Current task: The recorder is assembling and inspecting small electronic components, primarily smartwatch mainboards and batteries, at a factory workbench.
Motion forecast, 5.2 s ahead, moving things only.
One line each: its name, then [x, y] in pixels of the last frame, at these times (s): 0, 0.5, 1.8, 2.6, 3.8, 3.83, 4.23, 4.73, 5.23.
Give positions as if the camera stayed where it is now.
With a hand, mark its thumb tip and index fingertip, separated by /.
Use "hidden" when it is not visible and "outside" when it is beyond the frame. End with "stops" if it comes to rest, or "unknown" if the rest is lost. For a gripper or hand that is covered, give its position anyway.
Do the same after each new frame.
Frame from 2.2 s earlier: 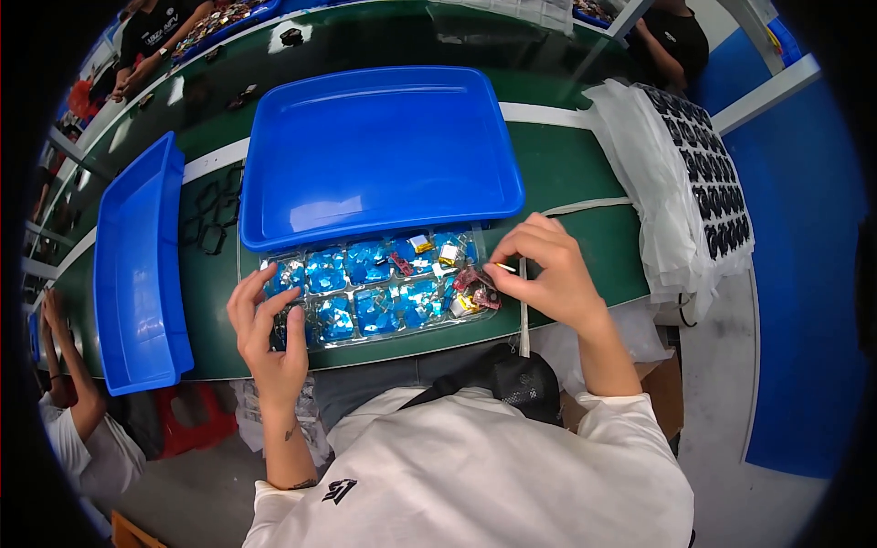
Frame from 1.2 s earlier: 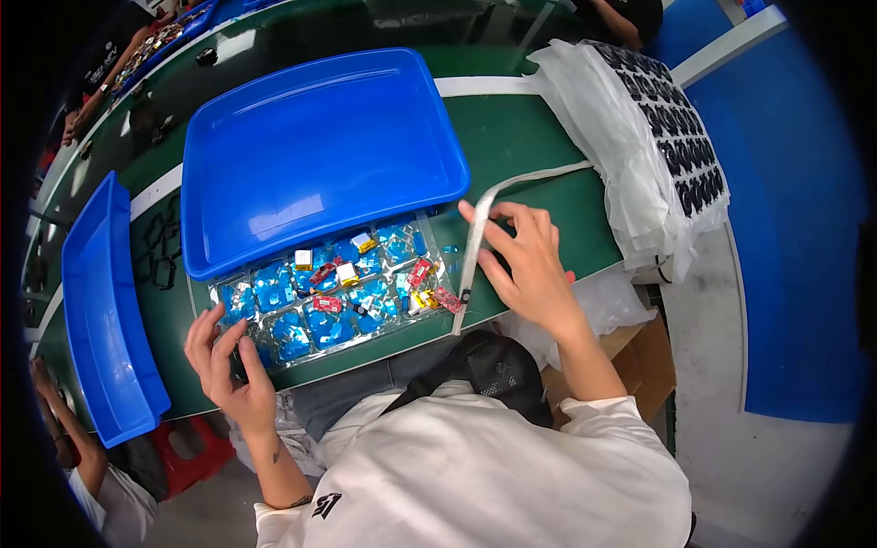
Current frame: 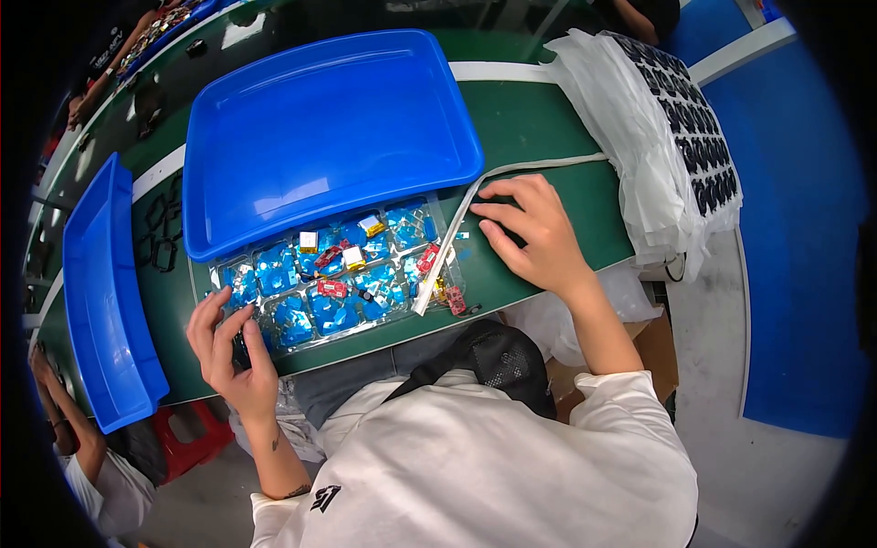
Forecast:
clear watch-case tray with white liner: [669, 121] [669, 121] [669, 121] [669, 121] [689, 117] [685, 114] [554, 113] [316, 206] [323, 199]
left hand: [246, 320]/[248, 310] [248, 323]/[250, 311] [250, 318]/[250, 304] [243, 324]/[242, 310] [670, 140]/[659, 102] [662, 135]/[652, 96] [461, 169]/[434, 73] [198, 420]/[167, 238] [145, 237]/[164, 318]
right hand: [486, 229]/[480, 208] [503, 247]/[496, 235] [559, 301]/[550, 287] [407, 239]/[377, 228] [729, 229]/[727, 217] [735, 236]/[725, 219] [635, 201]/[644, 180] [499, 244]/[559, 166] [521, 113]/[541, 127]

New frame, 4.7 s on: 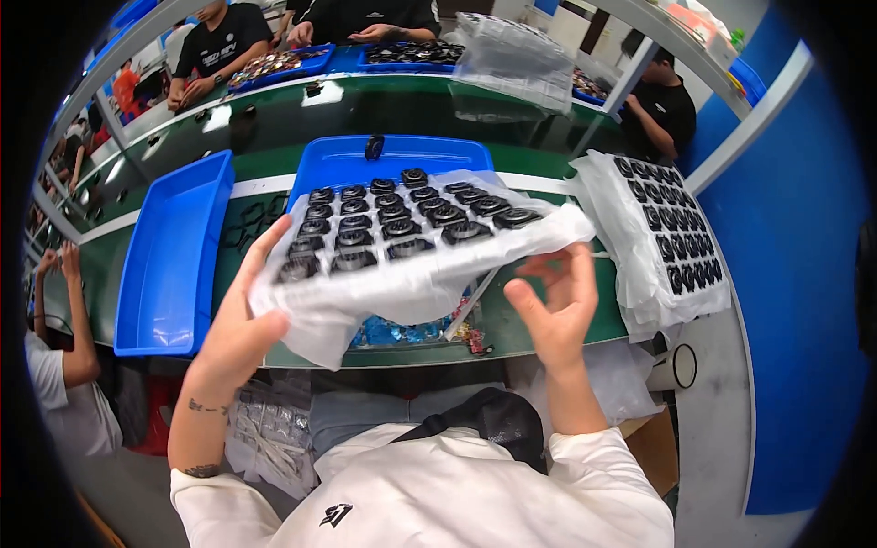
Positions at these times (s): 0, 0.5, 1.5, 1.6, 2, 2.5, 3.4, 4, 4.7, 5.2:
clear watch-case tray with white liner: [404, 233] [404, 237] [404, 133] [406, 136] [409, 126] [479, 175] [721, 473] [600, 400] hidden hidden
clear watch-case tray with white liner: [660, 226] [660, 226] [660, 226] [660, 226] [660, 226] [660, 226] [660, 226] [660, 226] [656, 221] [656, 207]
left hand: [292, 312]/[291, 221] [281, 210]/[258, 274] [267, 62]/[271, 91] [262, 60]/[271, 80] [237, 50]/[262, 48] [352, 27]/[387, 30] [533, 388]/[547, 342] [512, 416]/[523, 403] [551, 395]/[554, 386] [663, 200]/[631, 192]
right hand: [508, 281]/[550, 238] [531, 206]/[544, 217] [509, 95]/[543, 61] [518, 94]/[551, 67] [583, 75]/[582, 56] [695, 103]/[689, 81] [707, 504]/[712, 509] [567, 386]/[574, 389] [673, 297]/[679, 285] [693, 256]/[693, 253]

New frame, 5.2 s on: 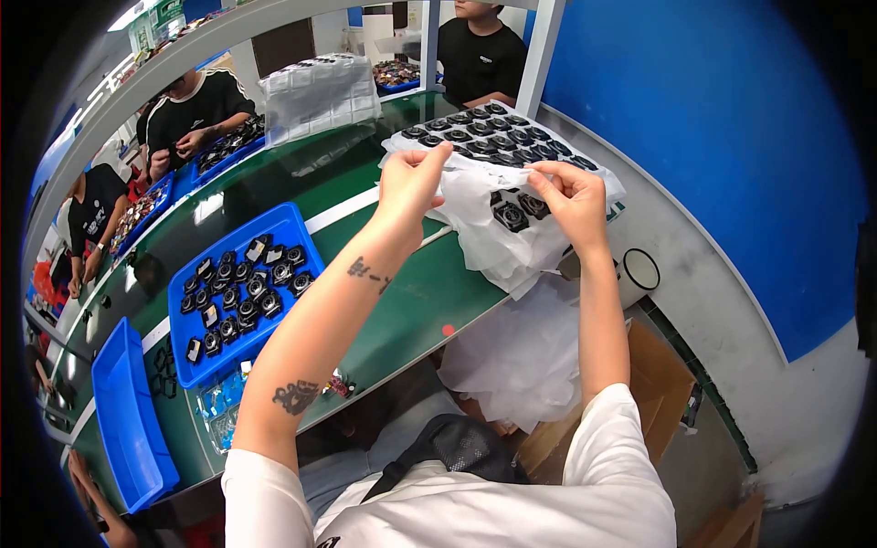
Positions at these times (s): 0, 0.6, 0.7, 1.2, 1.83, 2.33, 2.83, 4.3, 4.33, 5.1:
clear watch-case tray with white liner: [496, 148] [483, 152] [466, 156] [285, 298] [215, 356] [195, 247] [171, 224] [661, 405] [652, 408] [537, 332]
left hand: [452, 144]/[430, 157] [457, 168]/[435, 120] [435, 166]/[414, 117] [225, 363]/[199, 305] [165, 421]/[155, 393] [99, 307]/[106, 292] [58, 301]/[62, 280] [480, 453]/[515, 425] [479, 451]/[513, 424] [416, 443]/[430, 421]
right hand: [530, 175]/[529, 172] [554, 192]/[571, 178] [551, 193]/[565, 179] [374, 304]/[374, 281] [322, 307]/[320, 284] [329, 124]/[318, 134] [324, 182]/[329, 172] [650, 454]/[667, 447] [647, 449]/[664, 443] [484, 322]/[488, 303]

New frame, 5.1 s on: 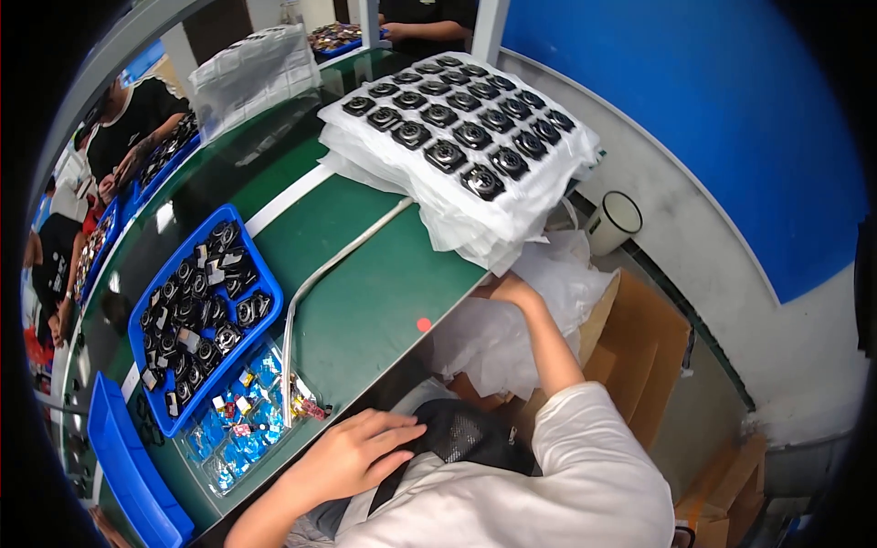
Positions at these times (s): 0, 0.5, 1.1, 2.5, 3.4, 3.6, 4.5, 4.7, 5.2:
clear watch-case tray with white liner: [459, 126] [465, 115] [450, 114] [184, 357] [148, 261] [148, 262] [125, 236] [194, 198] [699, 226]
left hand: [411, 456]/[422, 431] [439, 217]/[449, 225] [419, 163]/[398, 121] [141, 479]/[140, 459] unknown
right hand: [467, 293]/[469, 270] [520, 184]/[516, 171] [568, 153]/[525, 135] [232, 320]/[228, 240] [108, 170]/[118, 100] [112, 155]/[120, 90] unknown

